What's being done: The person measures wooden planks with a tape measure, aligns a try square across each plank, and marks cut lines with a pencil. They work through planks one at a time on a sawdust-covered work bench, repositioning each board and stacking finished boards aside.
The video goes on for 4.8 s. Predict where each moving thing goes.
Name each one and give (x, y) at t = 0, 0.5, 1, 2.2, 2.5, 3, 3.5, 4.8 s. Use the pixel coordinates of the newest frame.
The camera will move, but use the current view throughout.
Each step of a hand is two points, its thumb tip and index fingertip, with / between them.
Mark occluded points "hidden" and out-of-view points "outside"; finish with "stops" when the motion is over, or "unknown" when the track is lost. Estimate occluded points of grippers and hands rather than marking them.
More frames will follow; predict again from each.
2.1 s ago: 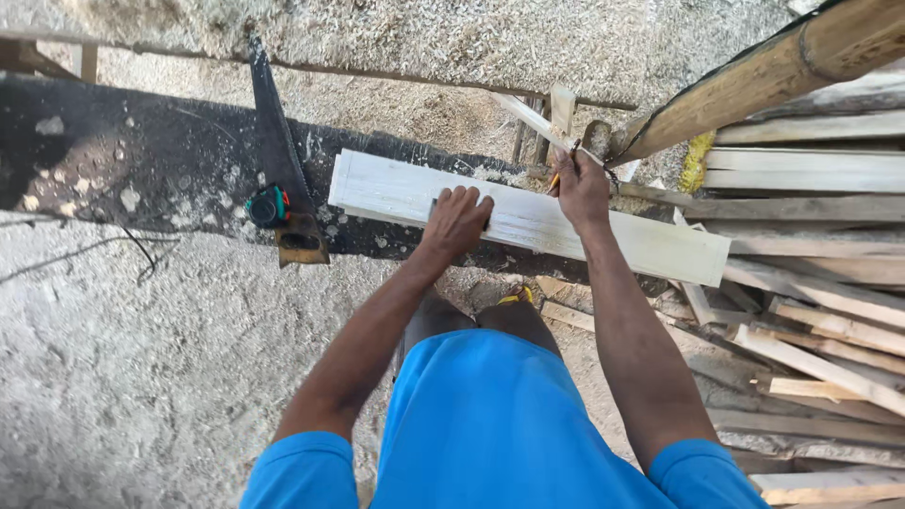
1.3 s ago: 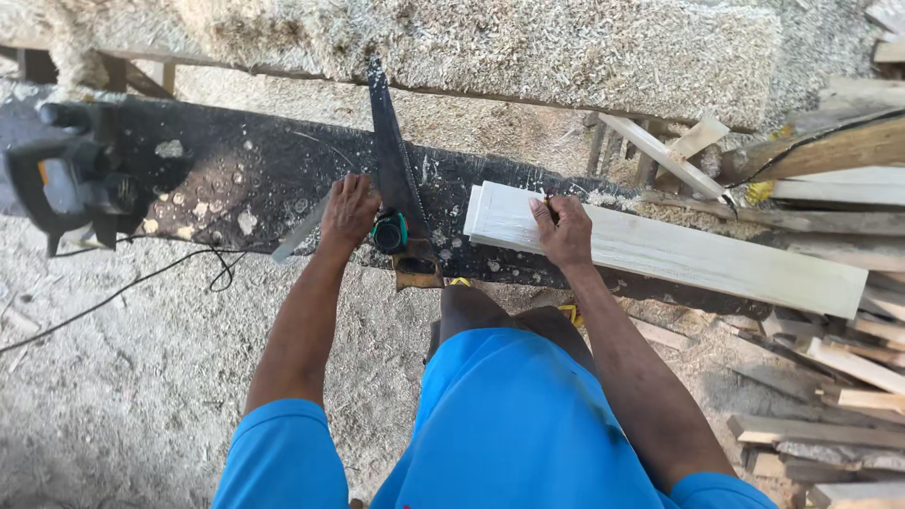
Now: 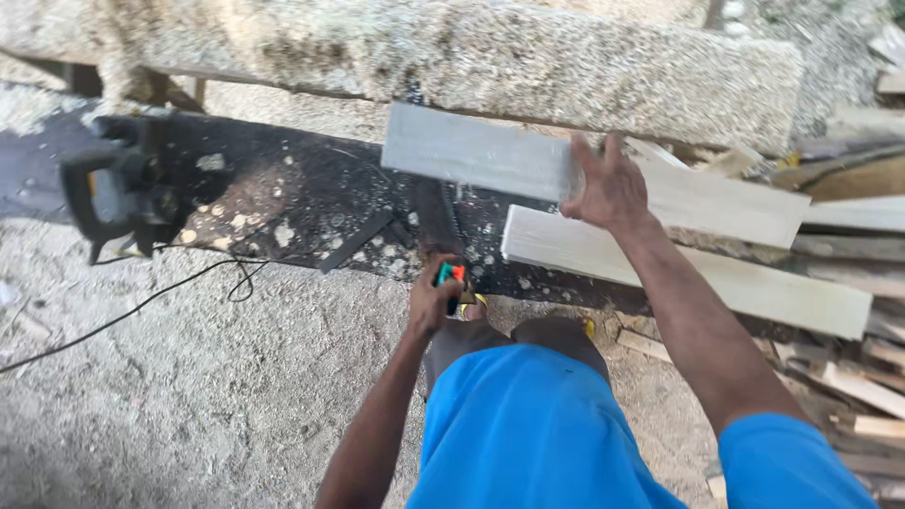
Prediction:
pale wooden plank: (594, 174) (541, 71) (522, 70) stops
green and orange tape measure: (450, 280) (413, 316) (501, 251) (622, 252) (622, 264) (633, 262) (628, 258) (624, 256)
yellow pencil: hidden hidden (534, 236) (835, 336) outside (886, 357) (871, 346) (883, 355)
left hand: (461, 282)/(455, 256) (411, 304)/(409, 288) (518, 258)/(507, 236) (654, 269)/(633, 253) (658, 277)/(634, 261) (669, 273)/(648, 259) (666, 273)/(643, 256) (659, 270)/(640, 251)
right hand: (561, 215)/(573, 136) (474, 108)/(488, 13) (517, 244)/(515, 236) (893, 319)/(870, 313) outside/(899, 339) (882, 328)/(898, 335) (864, 320)/(882, 329) (878, 323)/(893, 333)

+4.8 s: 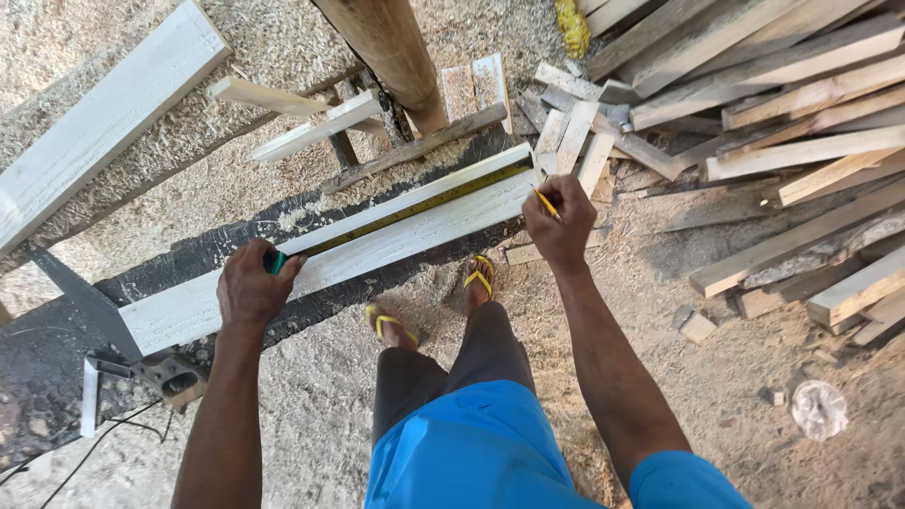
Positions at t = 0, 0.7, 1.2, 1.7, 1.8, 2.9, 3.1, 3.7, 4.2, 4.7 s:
green and orange tape measure: (273, 262) (179, 294) (139, 304) (145, 306) (145, 306) (145, 306) (152, 303) (133, 323) (60, 365) (61, 382)
yellow pencil: (547, 205) (251, 335) (131, 340) (112, 348) (110, 349) (112, 348) (119, 342) hidden hidden hidden
left hand: (308, 254)/(277, 249) (201, 289)/(178, 282) (162, 304)/(142, 289) (164, 307)/(148, 292) (163, 306)/(148, 292) (164, 304)/(146, 287) (167, 302)/(152, 287) (152, 311)/(153, 307) (69, 353)/(61, 354) (87, 354)/(73, 348)
right hand: (526, 171)/(536, 175) (234, 327)/(236, 322) (104, 328)/(110, 321) (84, 334)/(89, 329) (82, 333)/(86, 329) (86, 332)/(88, 330) (98, 331)/(99, 327) (140, 329)/(139, 329) (143, 333)/(130, 318) (146, 335)/(129, 314)

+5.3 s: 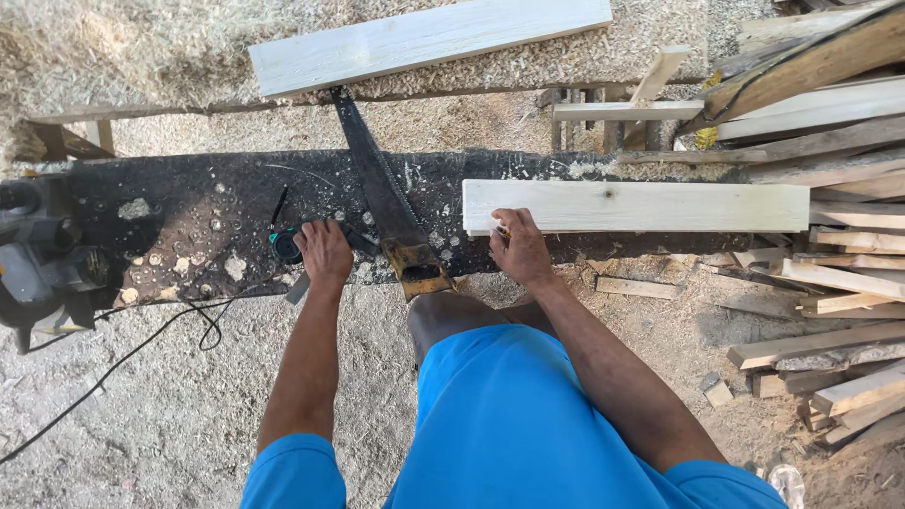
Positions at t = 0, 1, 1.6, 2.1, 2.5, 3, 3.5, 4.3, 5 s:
metal try square: (325, 254) (709, 223) (883, 209) (894, 219) (891, 214) (894, 207) (893, 209) (885, 215) (645, 218)
yellow pencil: hidden (651, 274) (777, 241) (841, 232) (831, 227) (822, 222) (825, 210) (829, 239) (637, 221)
left hand: (339, 234)/(333, 222) (616, 224)/(606, 208) (776, 189)/(776, 162) (791, 194)/(780, 162) (791, 202)/(774, 164) (792, 201)/(775, 165) (792, 201)/(775, 163) (791, 192)/(782, 163) (585, 204)/(597, 188)
right hand: (484, 224)/(487, 200) (629, 280)/(624, 263) (761, 234)/(785, 225) (850, 220)/(824, 231) (830, 213)/(828, 208) (817, 207)/(822, 196) (820, 195)/(823, 183) (823, 226)/(817, 229) (620, 224)/(611, 217)

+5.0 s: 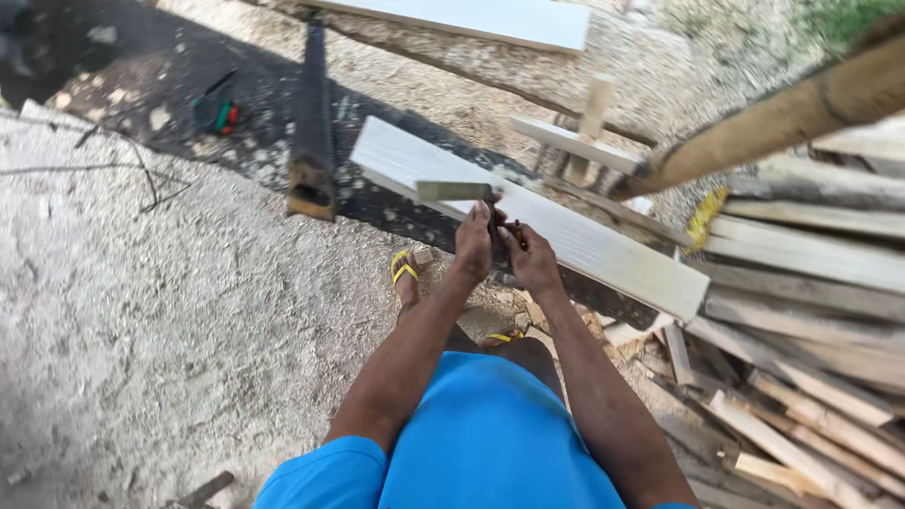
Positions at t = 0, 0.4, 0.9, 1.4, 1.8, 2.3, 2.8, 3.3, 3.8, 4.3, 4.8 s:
metal try square: (474, 192) (379, 141) (350, 126) (350, 127) (359, 154) (352, 170) (357, 145) (358, 126) (432, 124) (462, 200) (485, 247)
yellow pencil: (519, 235) (469, 152) (440, 140) (409, 127) (383, 116) (369, 150) (388, 104) (429, 126) (467, 147) (532, 208) (562, 238)
left hand: (478, 198)/(501, 192) (444, 185)/(452, 183) (443, 138)/(442, 97) (442, 134)/(444, 97) (443, 155)/(447, 135) (445, 155)/(448, 145) (444, 148)/(449, 130) (433, 137)/(440, 118) (447, 152)/(445, 139) outside unknown
right hand: (500, 228)/(499, 222) (442, 147)/(445, 147) (417, 109)/(416, 111) (433, 103)/(433, 116) (359, 119)/(365, 125) (358, 163)/(358, 159) (372, 105)/(379, 108) (426, 106)/(429, 126) (448, 139)/(450, 136) (511, 200)/(512, 197) (546, 237)/(548, 232)

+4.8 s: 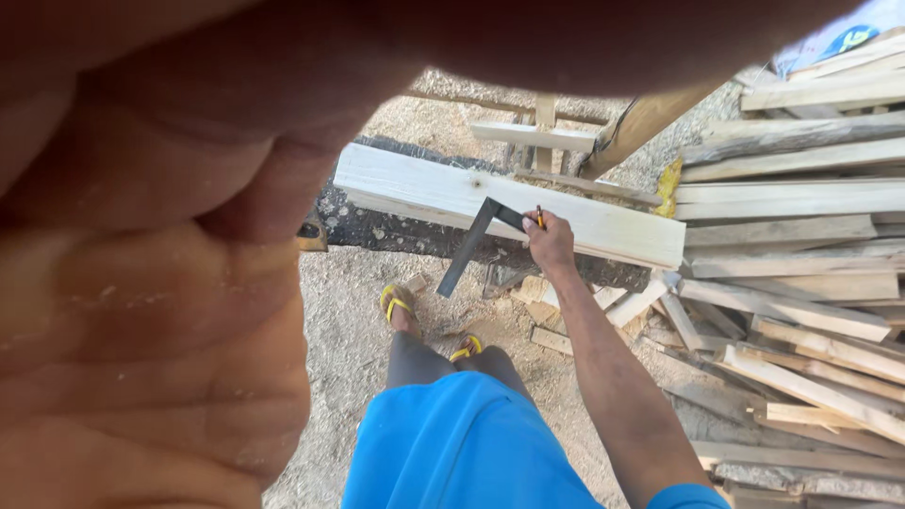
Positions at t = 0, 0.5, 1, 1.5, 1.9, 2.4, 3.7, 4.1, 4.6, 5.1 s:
pale wooden plank with a knot: (509, 206) (509, 206) (509, 206) (509, 206) (509, 206) (509, 206) (509, 206) (514, 217) (507, 217) (489, 209)
metal try square: (475, 233) (480, 232) (458, 208) (419, 160) (361, 168) (256, 177) (257, 199) stops
yellow pencil: (540, 218) (547, 220) (525, 199) (479, 167) (424, 223) (474, 153) (536, 202) hidden hidden hidden
left hand: (276, 422)/(323, 46) (276, 447)/(268, 109) (328, 208)/(293, 97) (426, 199)/(421, 189) (370, 180)/(383, 175) (268, 192)/(257, 187) (407, 187)/(405, 159) (493, 245)/(499, 185) (506, 247)/(527, 192) (491, 235)/(511, 183)
right hand: (526, 219)/(527, 216) (531, 223)/(529, 219) (506, 197)/(504, 195) (460, 162)/(453, 162) (409, 223)/(417, 231) (466, 133)/(464, 142) (526, 195)/(529, 192) (573, 247)/(595, 202) (618, 260)/(630, 203) (602, 256)/(623, 198)

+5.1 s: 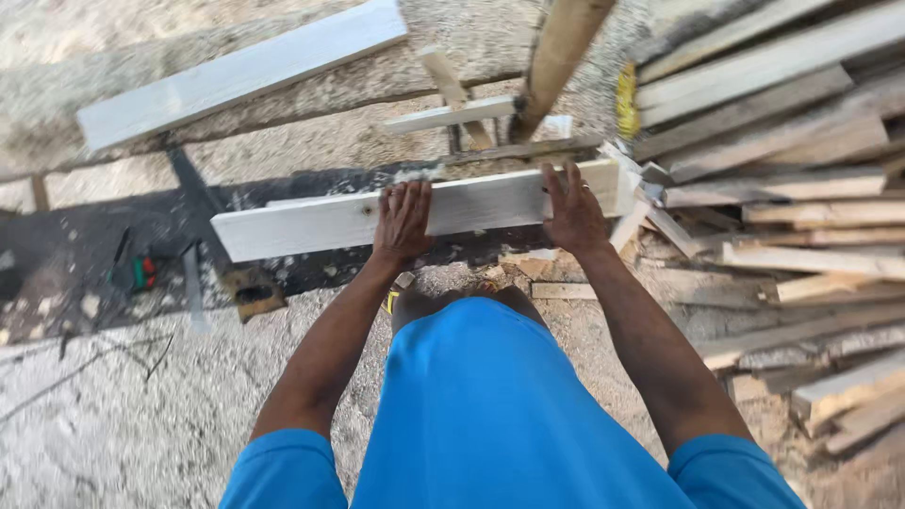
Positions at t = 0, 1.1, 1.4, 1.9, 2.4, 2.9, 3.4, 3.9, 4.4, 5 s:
pale wooden plank with a knot: (417, 211) (222, 81) (230, 70) (231, 61) stops
green and orange tape measure: (136, 273) (136, 273) (136, 273) (136, 273) (119, 281) (167, 257) (448, 241) (445, 210) (442, 211) (414, 215)
yellow pencil: hidden hidden hidden (308, 197) (275, 214) (311, 207) (482, 227) (661, 193) (666, 205) (635, 219)
left hand: (429, 234)/(428, 178) (248, 100)/(228, 37) (264, 92)/(239, 35) (203, 243)/(169, 233) (154, 263)/(108, 248) (151, 243)/(160, 236) (462, 244)/(446, 239) (464, 215)/(433, 210) (469, 213)/(442, 211) (449, 218)/(412, 216)
right hand: (547, 221)/(545, 157) (421, 248)/(451, 197) (415, 239)/(446, 192) (299, 197)/(301, 183) (259, 217)/(264, 207) (289, 202)/(297, 202) (454, 234)/(459, 234) (631, 173)/(632, 177) (659, 176)/(644, 186) (623, 196)/(633, 198)

